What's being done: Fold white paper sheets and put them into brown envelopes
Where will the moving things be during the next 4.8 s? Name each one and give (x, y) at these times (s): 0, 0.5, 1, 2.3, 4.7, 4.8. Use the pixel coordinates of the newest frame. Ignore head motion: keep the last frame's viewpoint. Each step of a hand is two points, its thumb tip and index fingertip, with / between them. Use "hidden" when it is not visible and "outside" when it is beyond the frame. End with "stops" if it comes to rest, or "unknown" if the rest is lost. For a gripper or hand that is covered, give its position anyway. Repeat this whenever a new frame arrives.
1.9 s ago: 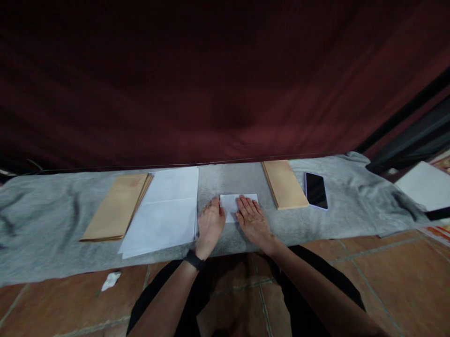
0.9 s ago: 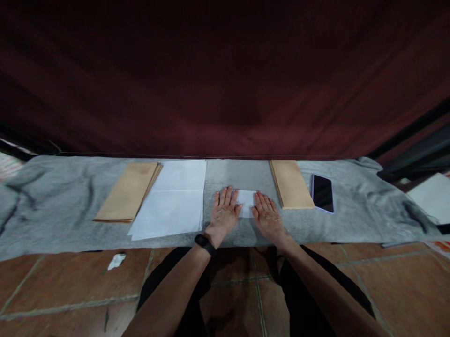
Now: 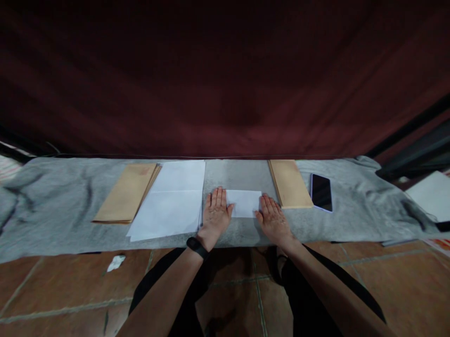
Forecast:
folded white paper: (243, 204) (246, 203) (245, 205) (251, 193) (254, 204) (254, 204)
brown envelope: (127, 193) (127, 193) (127, 193) (127, 193) (130, 172) (187, 178)
left hand: (231, 205)/(224, 192) (229, 202)/(228, 190) (229, 204)/(228, 194) (234, 201)/(228, 185) (142, 189)/(134, 184) (191, 188)/(184, 183)
right hand: (258, 213)/(261, 197) (253, 215)/(255, 198) (244, 221)/(250, 202) (260, 198)/(260, 198) (251, 201)/(249, 195) (249, 199)/(242, 196)

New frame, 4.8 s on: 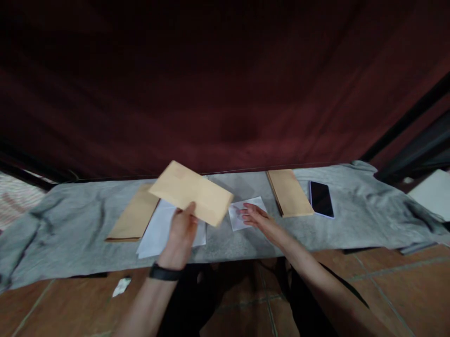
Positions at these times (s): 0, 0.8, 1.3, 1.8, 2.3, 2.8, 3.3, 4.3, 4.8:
brown envelope: (191, 193) (230, 195) (233, 217) (234, 220) (236, 218) (234, 215) (238, 223) (242, 232) (246, 226)
left hand: (195, 203)/(189, 198) (237, 212)/(236, 216) (248, 238)/(252, 203) (248, 242)/(250, 205) (246, 233)/(254, 204) (245, 230)/(248, 201) (251, 241)/(256, 208) (251, 248)/(266, 222) (245, 240)/(258, 213)
right hand: (249, 210)/(243, 207) (255, 204)/(255, 205) (255, 216)/(251, 211) (255, 216)/(250, 211) (262, 218)/(254, 210) (270, 200)/(271, 199) (265, 226)/(261, 225) unknown

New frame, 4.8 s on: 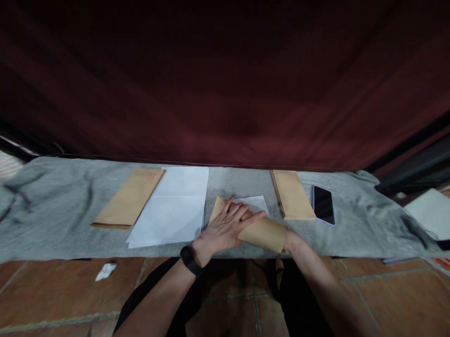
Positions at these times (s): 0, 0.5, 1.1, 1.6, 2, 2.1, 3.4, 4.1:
brown envelope: (247, 226) (240, 215) (239, 219) (245, 225) (247, 228) (247, 228) (202, 209) (201, 204)
left hand: (245, 239)/(263, 214) (239, 229)/(255, 205) (244, 236)/(256, 208) (253, 241)/(269, 215) (255, 245)/(275, 221) (254, 244)/(275, 221) (209, 218)/(219, 189) (211, 213)/(217, 184)

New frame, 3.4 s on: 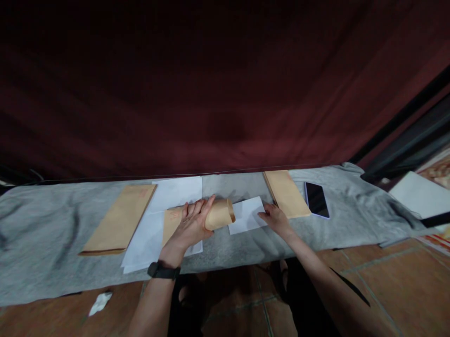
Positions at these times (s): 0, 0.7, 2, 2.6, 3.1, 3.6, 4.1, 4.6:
folded white paper: (247, 215) (248, 204) (246, 209) (253, 214) (254, 214) (253, 214) hidden hidden
brown envelope: (199, 221) (197, 216) (207, 216) (216, 215) (218, 216) (220, 216) stops
left hand: (208, 229)/(214, 198) (209, 223)/(212, 193) (220, 225)/(224, 197) (229, 228)/(235, 200) unknown
right hand: (259, 213)/(264, 214) (264, 203)/(267, 210) (258, 209)/(257, 212) (257, 208)/(259, 214) (253, 212)/(252, 216) (253, 215)/(251, 220) (252, 215)/(249, 216) (253, 215)/(251, 215)

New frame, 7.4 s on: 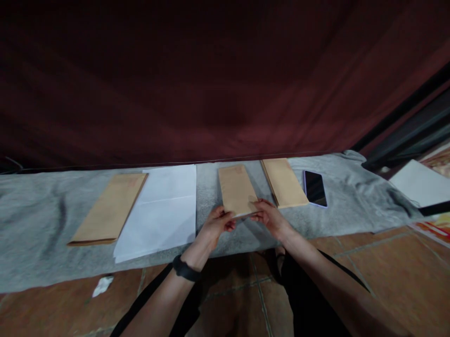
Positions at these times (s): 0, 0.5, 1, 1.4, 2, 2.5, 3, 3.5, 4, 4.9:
brown envelope: (238, 191) (236, 198) (235, 201) stops
left hand: (239, 214)/(233, 215) (236, 225)/(228, 220) (227, 220)/(222, 219) (245, 228)/(247, 211) (254, 241)/(257, 221) (256, 245)/(256, 222) (259, 252)/(261, 233) (257, 258)/(263, 246) (252, 244)/(252, 243) (246, 233)/(248, 216)
right hand: (255, 205)/(254, 204) (254, 210)/(252, 201) (241, 217)/(237, 201) (245, 204)/(239, 194) (227, 188)/(224, 177) (224, 197)/(219, 187) (224, 209)/(218, 197) (228, 222)/(220, 207) (234, 234)/(222, 219) (245, 211)/(236, 225)

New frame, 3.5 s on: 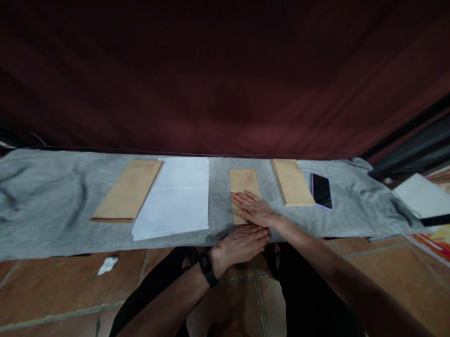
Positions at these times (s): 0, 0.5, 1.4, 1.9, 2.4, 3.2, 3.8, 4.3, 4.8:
left hand: (265, 248)/(271, 238) (262, 234)/(262, 234) (255, 225)/(257, 210) (264, 238)/(269, 223) (268, 248)/(270, 225) (270, 252)/(271, 226) (268, 256)/(271, 231) (266, 257)/(271, 232) (265, 251)/(269, 241)
right hand: (238, 214)/(231, 199) (242, 225)/(232, 211) (258, 204)/(247, 216) (247, 190)/(245, 180) (244, 187)/(244, 176) (244, 189)/(242, 178) (240, 192)/(240, 179) (241, 203)/(237, 188) (242, 215)/(236, 197)

